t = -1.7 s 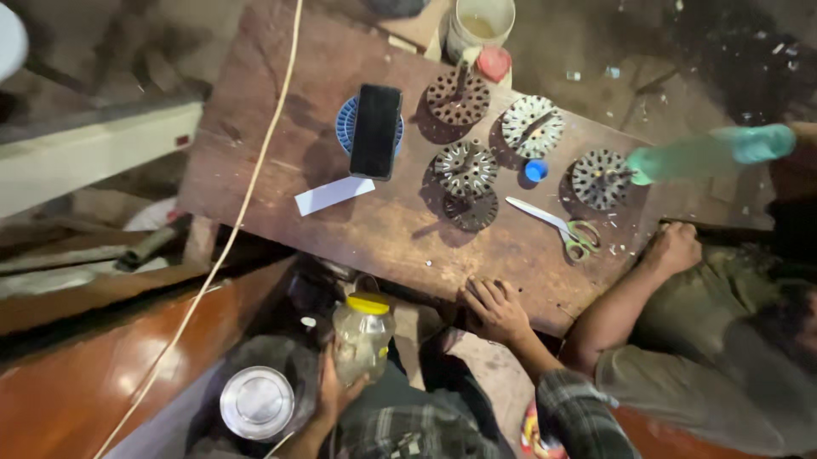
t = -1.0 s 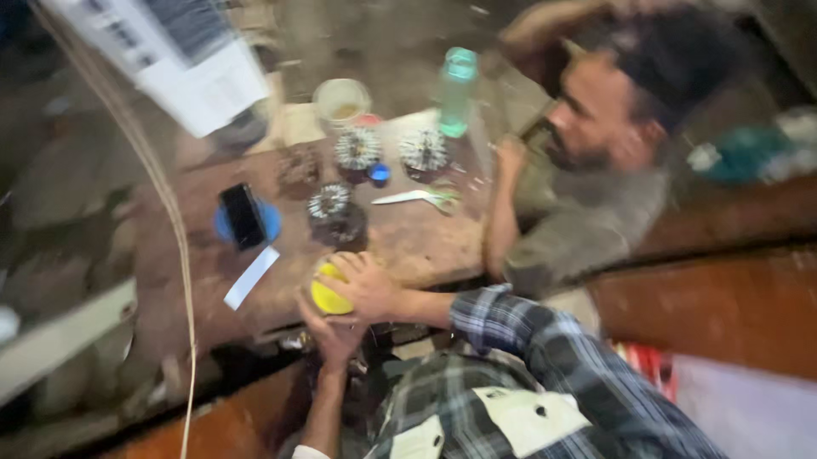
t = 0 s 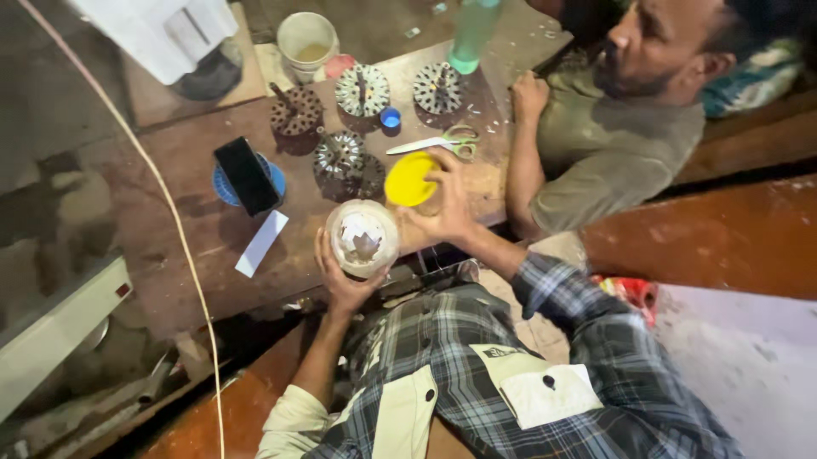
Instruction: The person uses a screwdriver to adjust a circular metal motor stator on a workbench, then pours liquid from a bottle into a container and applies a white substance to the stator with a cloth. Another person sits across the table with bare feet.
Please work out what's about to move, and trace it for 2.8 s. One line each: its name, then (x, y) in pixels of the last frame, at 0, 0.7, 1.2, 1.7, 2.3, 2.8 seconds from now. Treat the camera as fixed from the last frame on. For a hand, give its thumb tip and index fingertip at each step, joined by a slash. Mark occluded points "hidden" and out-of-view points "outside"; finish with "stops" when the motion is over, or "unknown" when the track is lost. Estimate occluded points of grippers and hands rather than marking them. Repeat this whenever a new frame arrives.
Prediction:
clear plastic jar: (361, 238) (343, 250) (338, 242) (337, 242) (333, 253) (327, 245)
yellow jar lid: (411, 180) (420, 196) stops
blue bottle cap: (391, 119) (380, 115) outside outside outside (386, 181)
green plastic water bottle: (474, 31) (474, 31) (474, 31) (475, 13) outside (378, 201)
left hand: (384, 267)/(322, 232) (387, 273)/(309, 250) (370, 253)/(335, 234) (374, 249)/(340, 232) (374, 237)/(332, 208) (391, 225)/(338, 182)
right hand: (401, 214)/(419, 180) (361, 115)/(389, 85) (434, 12)/outside outside outside (398, 194)/(362, 164)

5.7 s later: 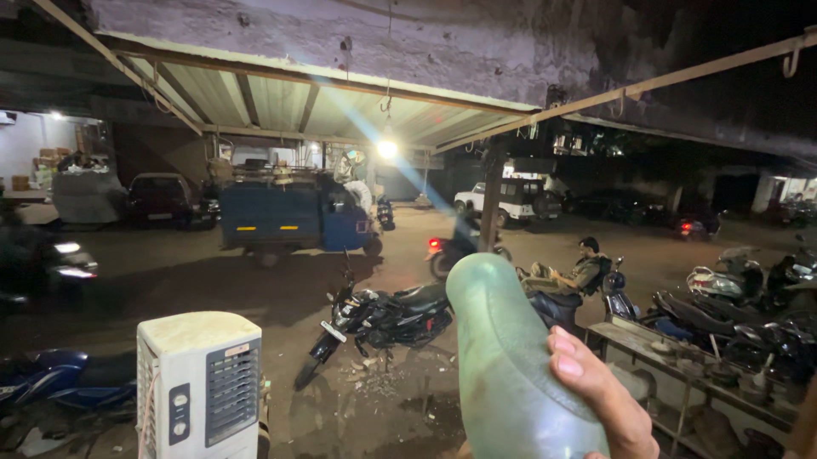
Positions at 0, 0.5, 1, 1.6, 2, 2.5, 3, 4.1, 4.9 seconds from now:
green plastic water bottle: (521, 363) (529, 374) outside outside outside outside outside outside outside
right hand: (585, 432)/(564, 365) (605, 447)/(577, 365) outside outside outside outside outside outside outside

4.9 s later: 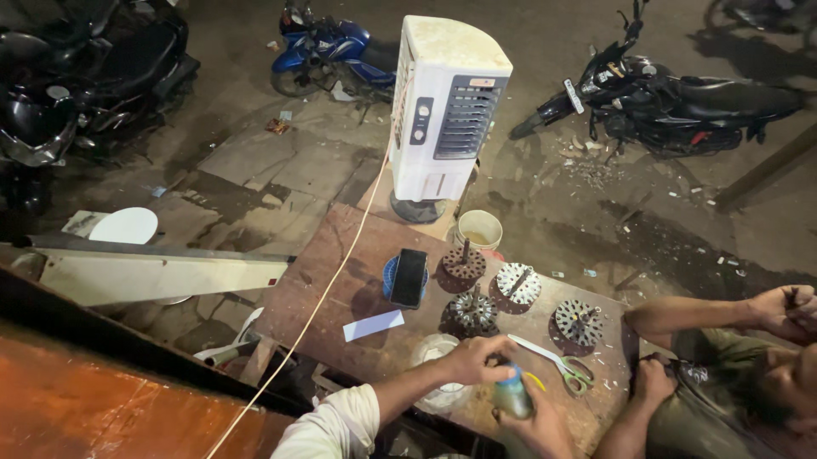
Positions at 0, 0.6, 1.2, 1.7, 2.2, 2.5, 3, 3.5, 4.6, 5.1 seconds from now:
clear plastic jar: (440, 374) (440, 374) (440, 374) (440, 374) (440, 374) (440, 374) (440, 374) (448, 385) (466, 402) (467, 403)
blue bottle cap: (507, 372) (507, 375) (507, 381) (489, 454) hidden hidden hidden hidden hidden hidden
green plastic water bottle: (512, 400) (509, 422) (515, 442) outside hidden hidden hidden hidden hidden hidden
left hand: (512, 376)/(514, 347) (502, 388)/(519, 351) (514, 388)/(526, 361) (520, 385)/(525, 360) (515, 419)/(518, 389) (515, 418)/(515, 393) (515, 400)/(518, 372) (465, 397)/(459, 338) outside/(535, 430) outside/(538, 408)
right hand: (501, 415)/(525, 372) (499, 416)/(508, 379) (501, 427)/(513, 390) outside/(479, 434) outside/(380, 435) outside/(382, 431) (451, 450)/(457, 423) (465, 420)/(478, 375) (464, 426)/(462, 396) (487, 437)/(491, 403)

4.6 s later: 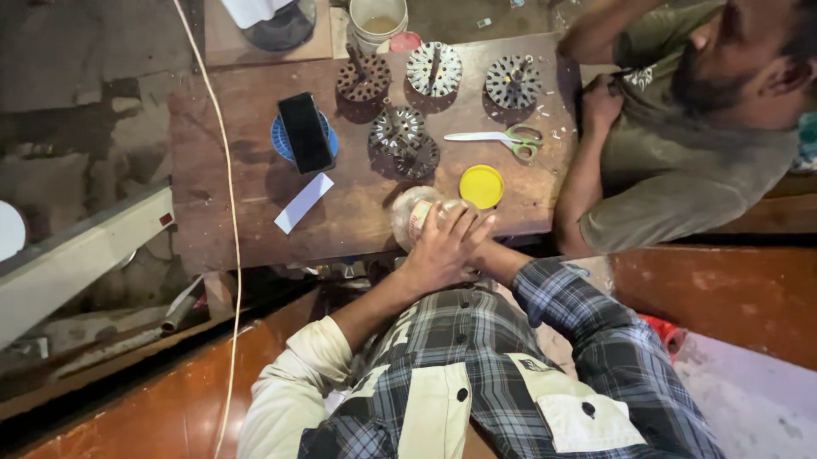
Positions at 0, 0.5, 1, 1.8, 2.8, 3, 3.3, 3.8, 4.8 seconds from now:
clear plastic jar: (421, 219) (424, 220) (435, 214) (368, 216) (368, 218) (373, 203) (379, 198) (372, 199) (372, 199)
bunch of white paper pieces: hidden hidden (488, 172) (443, 154) (450, 166) (454, 167) (447, 168) hidden hidden
left hand: (477, 277)/(489, 219) (485, 269)/(486, 199) (481, 230)/(453, 168) (398, 222)/(333, 189) (397, 227)/(340, 199) (401, 215)/(342, 184) (410, 219)/(344, 178) (355, 305)/(288, 308) outside
right hand: (428, 240)/(417, 214) (453, 238)/(446, 208) (490, 172)/(487, 167) (436, 151)/(438, 137) (452, 170)/(453, 146) (450, 172)/(451, 149) (445, 167)/(451, 146) (449, 182)/(453, 155) (439, 188)/(436, 162)

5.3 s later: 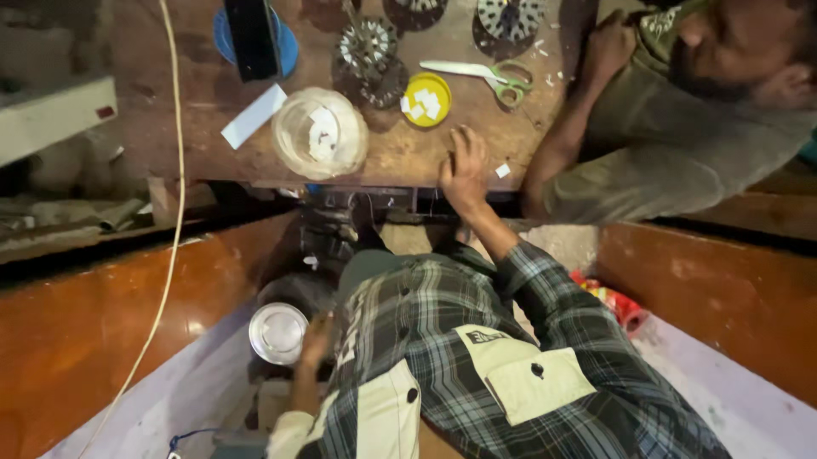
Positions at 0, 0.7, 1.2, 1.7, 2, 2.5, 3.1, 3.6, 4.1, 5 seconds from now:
clear plastic jar: (319, 133) (319, 133) (319, 133) (323, 137) (351, 139) (356, 134) (323, 126) (199, 119) stops
rusty brown motor stator: outside outside outside outside outside outside outside outside outside (367, 142)
left hand: (333, 303)/(334, 306) (319, 220)/(312, 218) (278, 236)/(269, 228) (332, 183)/(269, 114) (384, 204)/(369, 151) (389, 191)/(372, 131) (329, 162)/(307, 141) (210, 141)/(169, 123) (251, 232)/(219, 218) (351, 143)/(349, 132)
right hand: (446, 156)/(452, 125) (427, 145)/(447, 111) (426, 109)/(434, 101) (354, 146)/(341, 128) (381, 168)/(383, 161) (377, 153)/(369, 139) (412, 85)/(417, 80) (368, 26)/(374, 5) outside (425, 104)/(431, 87)

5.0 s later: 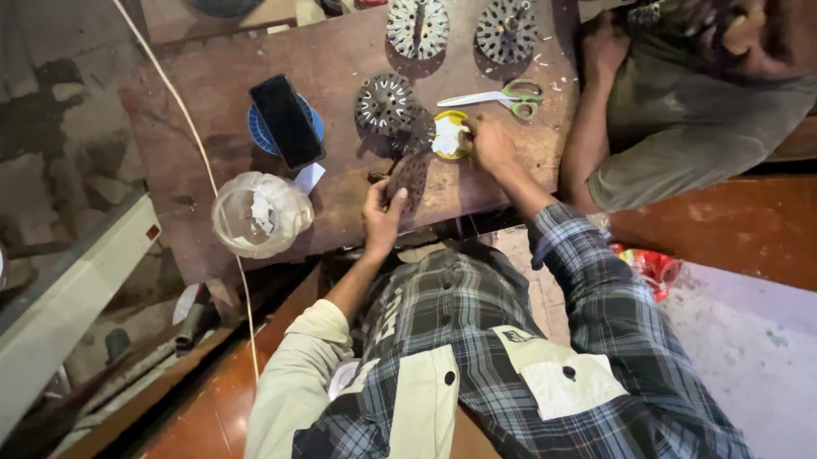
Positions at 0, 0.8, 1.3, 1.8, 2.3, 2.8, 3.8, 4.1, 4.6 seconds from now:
small white paper piece: hidden hidden hidden hidden hidden (434, 183) (473, 185) (473, 169) (471, 167)
left hand: (404, 189)/(395, 179) (405, 186)/(405, 187) (396, 191)/(400, 184) (402, 185)/(388, 167) (391, 192)/(378, 176) (432, 193)/(428, 183) (466, 173)/(467, 168) (465, 156)/(464, 150) (463, 143)/(453, 127)
right hand: (458, 135)/(459, 118) (420, 195)/(418, 180) (419, 205)/(418, 194) (458, 142)/(459, 124) (438, 142)/(444, 141) (444, 188)/(438, 183) (475, 189)/(474, 175) (473, 173)/(472, 160) (468, 163)/(466, 155)

